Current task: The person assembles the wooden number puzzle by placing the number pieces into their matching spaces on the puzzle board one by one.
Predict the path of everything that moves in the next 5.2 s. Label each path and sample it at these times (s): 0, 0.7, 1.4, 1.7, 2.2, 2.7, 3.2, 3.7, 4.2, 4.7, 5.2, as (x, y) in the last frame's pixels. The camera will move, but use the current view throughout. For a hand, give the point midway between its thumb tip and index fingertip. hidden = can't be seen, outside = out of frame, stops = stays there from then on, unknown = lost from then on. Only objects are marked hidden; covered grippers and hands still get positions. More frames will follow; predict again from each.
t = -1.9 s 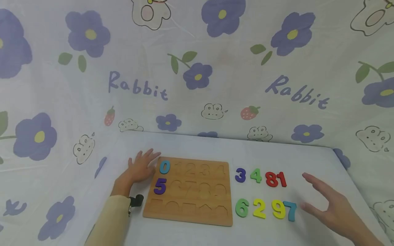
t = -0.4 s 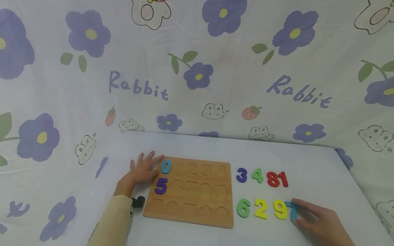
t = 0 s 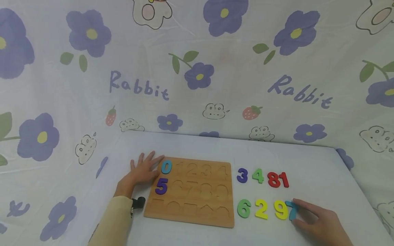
light blue number 7 piece: (292, 210) (293, 194) (244, 174) (225, 173) (206, 176) (194, 183) (192, 187) stops
right hand: (286, 203) (288, 189) (243, 169) (225, 168) (206, 172) (196, 178) (193, 182) (193, 181) (201, 175) (223, 175) (253, 183)

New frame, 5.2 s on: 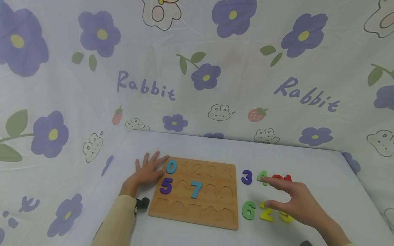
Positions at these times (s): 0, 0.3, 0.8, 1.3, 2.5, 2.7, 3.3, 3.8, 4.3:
yellow number 9 piece: (286, 217) (286, 217) (286, 217) (286, 217) (284, 206) (279, 200) (255, 190) (239, 190) (229, 194)
right hand: (258, 185) (271, 191) (282, 200) (280, 204) (278, 198) (274, 193) (252, 184) (237, 183) (227, 186)

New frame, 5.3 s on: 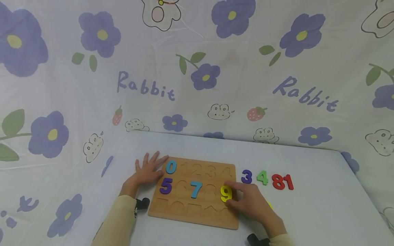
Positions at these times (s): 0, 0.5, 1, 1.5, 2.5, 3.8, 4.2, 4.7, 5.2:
yellow number 2 piece: (270, 206) (270, 206) (270, 206) (270, 206) (267, 210) (250, 182) (230, 168) (211, 156) (199, 160)
right hand: (225, 186) (239, 184) (259, 192) (268, 198) (262, 203) (250, 177) (232, 164) (214, 154) (203, 157)

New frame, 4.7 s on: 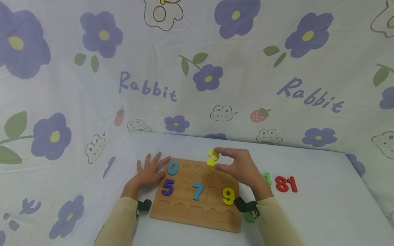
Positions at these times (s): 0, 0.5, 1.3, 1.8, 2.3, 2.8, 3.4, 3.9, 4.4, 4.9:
yellow number 2 piece: (213, 158) (201, 162) (198, 171) stops
right hand: (216, 155) (205, 159) (201, 167) (201, 167) (203, 166) (214, 167) (241, 187) (256, 197) (252, 203) (248, 202)

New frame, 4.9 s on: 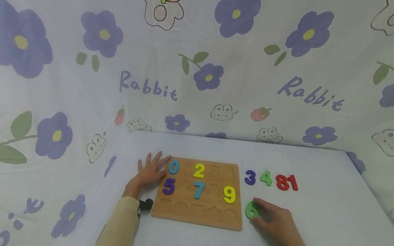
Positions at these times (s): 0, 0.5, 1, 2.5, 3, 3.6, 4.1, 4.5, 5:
green number 6 piece: (252, 210) (253, 209) (248, 193) (192, 180) (185, 185) (183, 188) stops
right hand: (249, 201) (250, 201) (248, 186) (196, 174) (189, 178) (187, 182) (188, 180) (210, 176) (254, 172)

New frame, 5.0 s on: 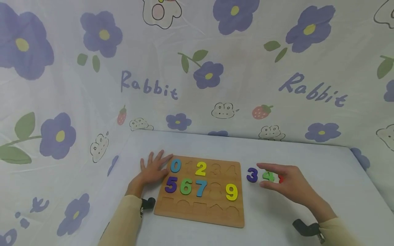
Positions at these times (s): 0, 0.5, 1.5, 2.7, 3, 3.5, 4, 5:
red number 1 piece: (295, 179) (295, 179) (296, 178) (256, 164) (234, 162) (206, 157) (192, 161) (188, 166)
right hand: (255, 170) (287, 171) (287, 172) (254, 160) (233, 156) (208, 153) (194, 157) (190, 162)

